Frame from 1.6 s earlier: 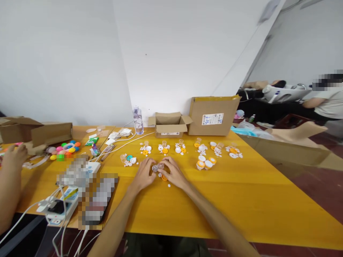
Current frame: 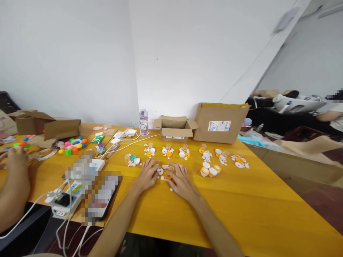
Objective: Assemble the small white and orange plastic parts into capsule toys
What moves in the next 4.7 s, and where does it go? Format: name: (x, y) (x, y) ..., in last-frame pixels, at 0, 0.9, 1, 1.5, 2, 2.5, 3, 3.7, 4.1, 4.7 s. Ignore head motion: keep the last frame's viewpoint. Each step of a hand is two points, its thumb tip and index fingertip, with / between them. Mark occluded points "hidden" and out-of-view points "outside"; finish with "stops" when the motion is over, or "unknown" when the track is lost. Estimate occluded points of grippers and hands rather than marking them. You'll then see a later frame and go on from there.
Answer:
right hand: (167, 178)/(166, 177) (171, 174)/(166, 173) (171, 173)/(166, 172) (173, 174)/(167, 172) (173, 175)/(168, 174) (173, 174)/(167, 175) stops

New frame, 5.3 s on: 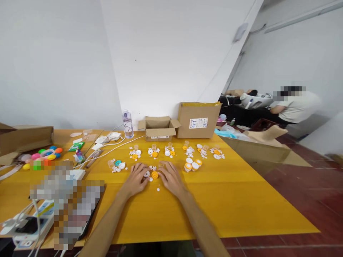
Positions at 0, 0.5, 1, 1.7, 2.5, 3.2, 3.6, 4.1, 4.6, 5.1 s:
large white plastic disc: (147, 173) (147, 175) (147, 173) (151, 175) (152, 177) (152, 178) stops
left hand: (148, 177)/(153, 172) (147, 178)/(152, 173) (147, 175)/(150, 171) (151, 176)/(152, 174) (153, 178)/(154, 177) (153, 180)/(155, 180) (152, 181)/(155, 179) (147, 177)/(152, 174) (153, 182)/(156, 178) (153, 182)/(156, 179)
right hand: (160, 172)/(156, 172) (156, 175)/(153, 177) (158, 172)/(154, 175) (160, 168)/(157, 170) (157, 175)/(153, 175) (159, 173)/(156, 176) (157, 176)/(153, 177) (153, 178)/(149, 181) (154, 178)/(150, 181) (154, 177)/(152, 181)

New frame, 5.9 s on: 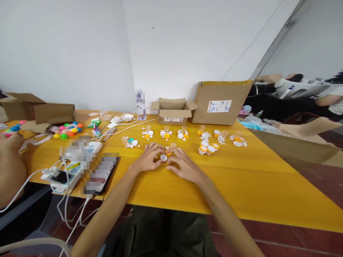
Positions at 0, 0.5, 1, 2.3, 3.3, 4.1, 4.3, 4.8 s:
right hand: (166, 167)/(167, 167) (169, 166)/(169, 169) (169, 164)/(168, 168) (170, 158)/(167, 162) stops

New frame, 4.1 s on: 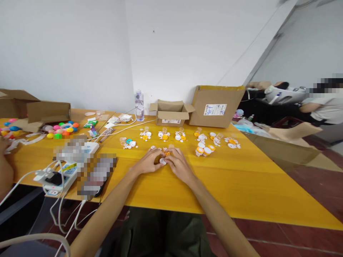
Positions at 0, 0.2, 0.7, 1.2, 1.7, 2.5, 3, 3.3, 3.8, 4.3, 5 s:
left hand: (163, 163)/(165, 161) (163, 164)/(165, 161) (163, 164)/(165, 160) (163, 164)/(165, 160) (163, 163)/(165, 161) (153, 158)/(158, 156) (154, 158)/(155, 159) (156, 157)/(155, 160) (156, 158)/(156, 161) (155, 159)/(155, 162) (162, 157)/(160, 157)

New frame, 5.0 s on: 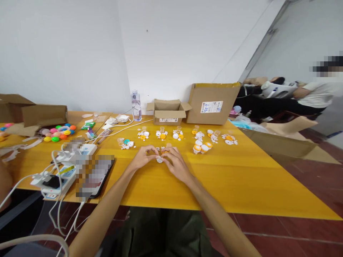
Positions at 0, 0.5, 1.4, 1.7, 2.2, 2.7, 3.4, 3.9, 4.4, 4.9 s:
left hand: (160, 156)/(158, 157) (162, 154)/(159, 155) (162, 161)/(162, 160) (162, 165)/(162, 158) (162, 157)/(162, 159) (163, 157)/(161, 160) (159, 162)/(160, 161) stops

